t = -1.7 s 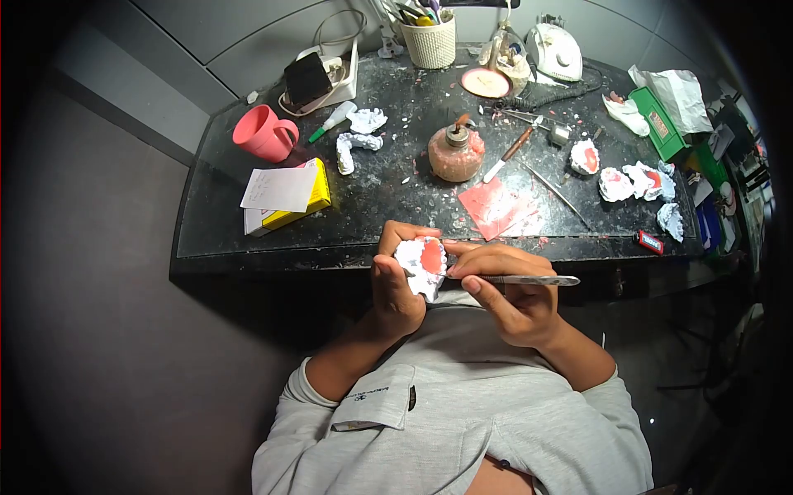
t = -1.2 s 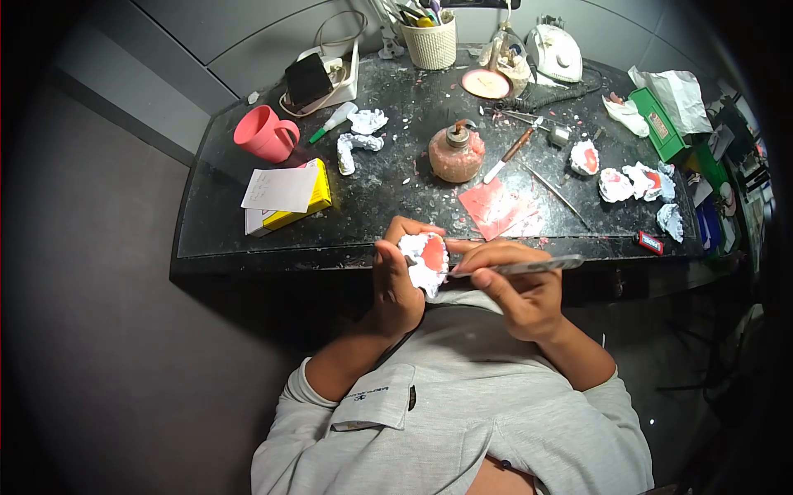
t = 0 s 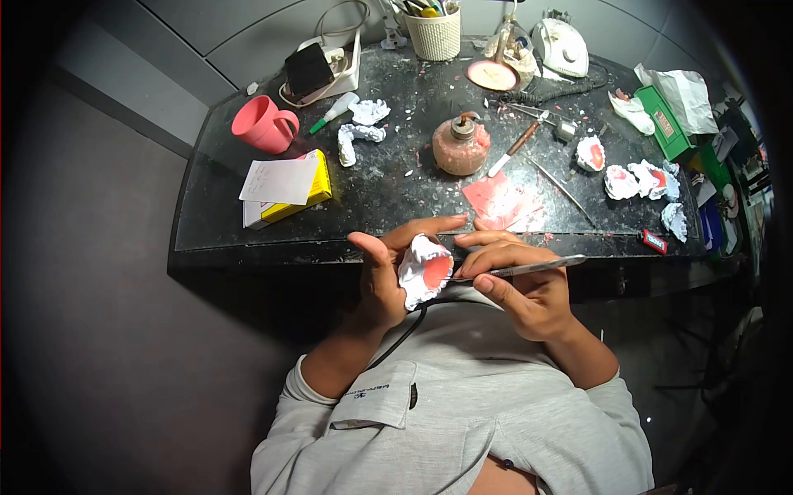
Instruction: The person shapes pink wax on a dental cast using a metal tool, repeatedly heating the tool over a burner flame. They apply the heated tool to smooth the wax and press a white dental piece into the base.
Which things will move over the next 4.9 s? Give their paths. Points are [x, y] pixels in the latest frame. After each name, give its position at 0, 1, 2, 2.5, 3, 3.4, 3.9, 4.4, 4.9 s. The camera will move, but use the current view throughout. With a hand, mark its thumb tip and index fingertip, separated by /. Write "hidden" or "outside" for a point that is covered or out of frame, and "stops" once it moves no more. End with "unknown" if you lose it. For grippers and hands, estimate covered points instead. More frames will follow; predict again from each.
white dental cast with pink wax: [425, 271] [426, 273] [419, 262] [431, 280] [428, 286] [427, 283] [426, 274] [447, 243] [453, 261]
flat-handled metal scalpel: [518, 269] [513, 273] [531, 254] [534, 300] [515, 307] [511, 302] [521, 283] [571, 264] [515, 316]
left hand: [345, 236]/[454, 216] [350, 254]/[451, 231] [369, 281]/[425, 217] [365, 210]/[460, 247] [373, 211]/[458, 267] [366, 209]/[456, 262] [364, 210]/[454, 252] [448, 275]/[437, 203] [472, 320]/[435, 227]
right hand: [476, 281]/[470, 276] [470, 283]/[463, 283] [498, 263]/[493, 260] [487, 299]/[486, 295] [465, 314]/[461, 307] [463, 307]/[456, 303] [475, 303]/[473, 298] [527, 257]/[531, 242] [482, 272]/[480, 255]

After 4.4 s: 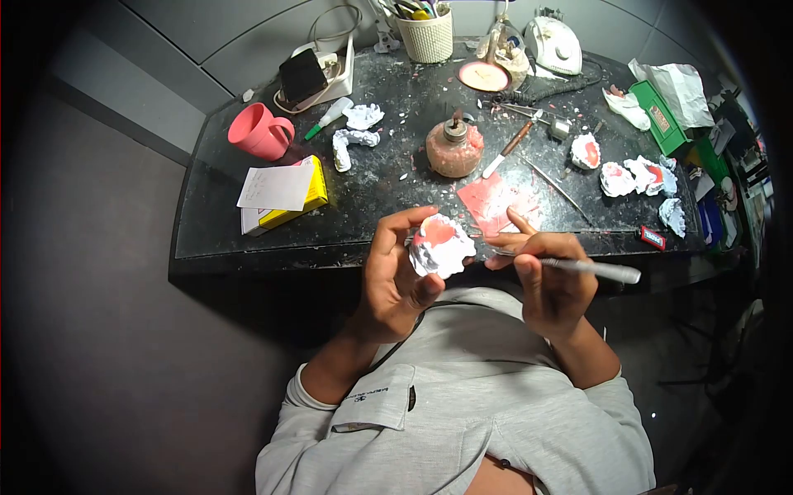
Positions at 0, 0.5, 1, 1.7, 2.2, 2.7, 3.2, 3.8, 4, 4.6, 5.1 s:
white dental cast with pink wax: [440, 246] [446, 264] [449, 268] [446, 262] [446, 256] [432, 253] stops
flat-handled metal scalpel: [565, 264] [510, 317] [515, 319] [511, 317] [509, 312] [535, 254] [528, 255] [525, 257] [523, 257] [523, 249] [538, 265]
left hand: [441, 278]/[430, 207] [467, 322]/[427, 231] [470, 335]/[429, 239] [463, 320]/[427, 233] [457, 309]/[424, 225] [418, 281]/[438, 216] [414, 277]/[443, 216] [409, 272]/[438, 216] [410, 269]/[439, 216] [411, 262]/[441, 215] [388, 231]/[448, 222]
right hand: [521, 258]/[524, 243] [476, 274]/[473, 257] [479, 275]/[475, 258] [484, 269]/[477, 255] [484, 266]/[476, 251] [495, 244]/[494, 228] [488, 248]/[477, 240] [484, 252]/[475, 245] [482, 254]/[474, 247] [484, 248]/[474, 242] [489, 258]/[479, 243]

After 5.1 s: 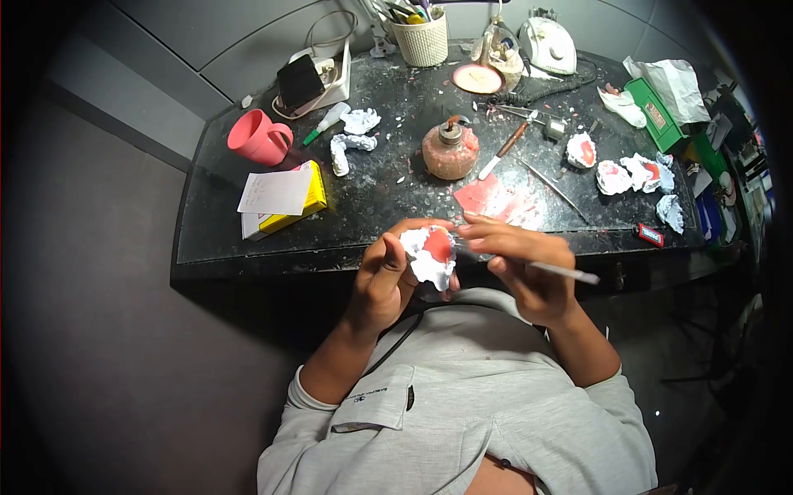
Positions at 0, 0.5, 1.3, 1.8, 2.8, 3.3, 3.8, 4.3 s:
white dental cast with pink wax: [430, 255] [427, 253] [421, 261] [416, 279] [433, 223] [398, 156] [427, 120] [451, 124]
flat-handled metal scalpel: [533, 264] [522, 284] [569, 237] [521, 284] [559, 252] [597, 208] [591, 222] [593, 222]
left hand: [384, 233]/[444, 224] [381, 224]/[442, 218] [376, 212]/[442, 241] [404, 242]/[440, 253] [404, 233]/[427, 191] [386, 176]/[378, 140] [445, 145]/[405, 97] [471, 154]/[431, 96]
right hand: [485, 258]/[474, 243] [482, 265]/[462, 253] [544, 237]/[517, 232] [477, 268]/[469, 255] [524, 223]/[524, 209] [596, 183]/[594, 170] [596, 196]/[605, 184] unknown

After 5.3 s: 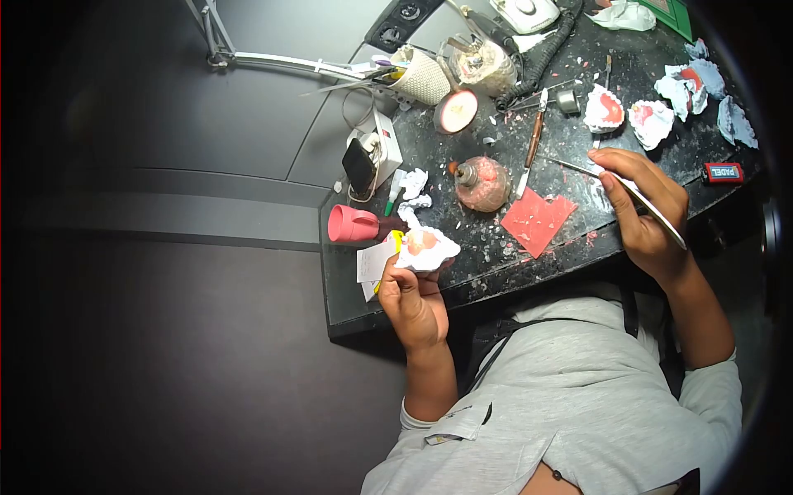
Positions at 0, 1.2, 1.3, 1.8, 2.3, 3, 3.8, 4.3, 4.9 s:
white dental cast with pink wax: [425, 250] [405, 221] [402, 210] [410, 194] [412, 200] [407, 207] [404, 203] [405, 205] [411, 209]
flat-handled metal scalpel: [639, 197] [561, 201] stops
thin metal wax carver: [585, 171] [594, 173] [592, 170] [567, 135] [474, 98] [481, 106] [485, 107] [485, 109] [498, 55]
left hand: [388, 267]/[409, 238] [368, 223]/[397, 209] [365, 214]/[394, 199] [384, 188]/[408, 180] [379, 194]/[406, 188] [366, 205]/[405, 192] [364, 205]/[402, 193] [364, 208]/[401, 193] [377, 211]/[400, 189]
right hand: [610, 173]/[605, 160] [580, 178]/[596, 174] [591, 171]/[597, 168] [587, 134]/[569, 131] [448, 111]/[442, 100] [459, 105]/[455, 103] [469, 105]/[463, 101] [470, 104]/[465, 98] [489, 43]/[484, 38]

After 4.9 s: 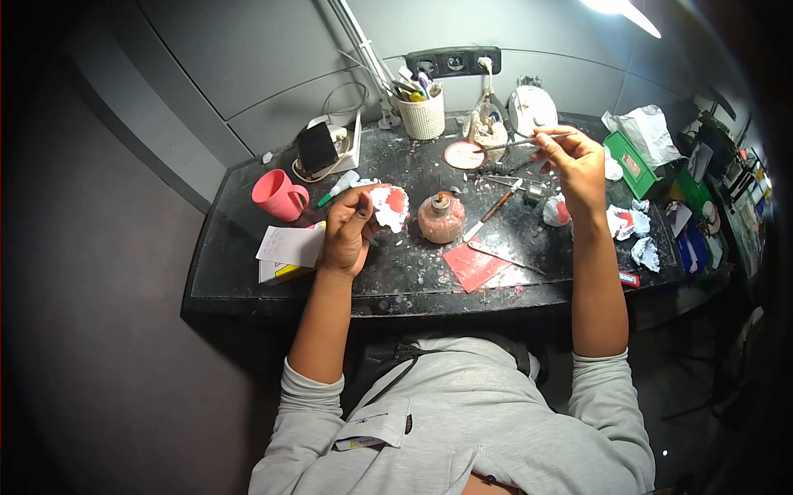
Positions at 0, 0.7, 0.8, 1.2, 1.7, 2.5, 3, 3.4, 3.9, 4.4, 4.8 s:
white dental cast with pink wax: [389, 207] [388, 206] [388, 206] [389, 207] [393, 211] [399, 226] [399, 227] [398, 226] [397, 226] [393, 194] [432, 193]
thin metal wax carver: [525, 141] [518, 147] [518, 146] [514, 152] [493, 167] [455, 209] [455, 208] [453, 208] [478, 188] [508, 155] [547, 150]
right hand: [540, 134]/[536, 128] [533, 138]/[529, 133] [533, 138]/[529, 133] [530, 141]/[525, 136] [509, 158]/[503, 152] [473, 204]/[466, 193] [474, 202]/[467, 192] [471, 202]/[465, 193] [490, 183]/[485, 174] [530, 147]/[525, 141] [562, 144]/[556, 143]

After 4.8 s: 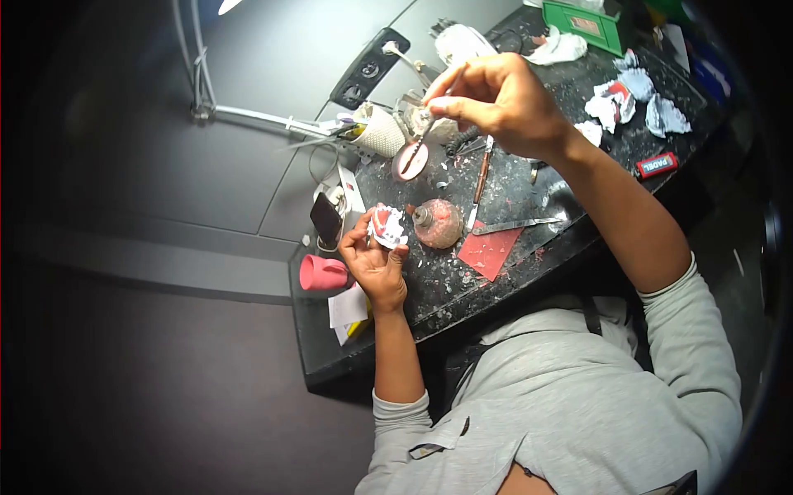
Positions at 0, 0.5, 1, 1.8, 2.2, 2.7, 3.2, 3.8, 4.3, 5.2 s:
white dental cast with pink wax: [388, 226] [404, 219] [384, 239] [393, 244] stops
thin metal wax carver: [430, 124] [440, 110] [438, 116] [438, 111] [439, 111] [437, 114] stops
left hand: [406, 241]/[363, 227] [424, 235]/[379, 230] [381, 255]/[355, 250] [321, 206]/[323, 206] [329, 192]/[318, 202] [329, 197]/[318, 207] [264, 237]/[277, 202] outside [312, 191]/[297, 200] [333, 186]/[310, 200]

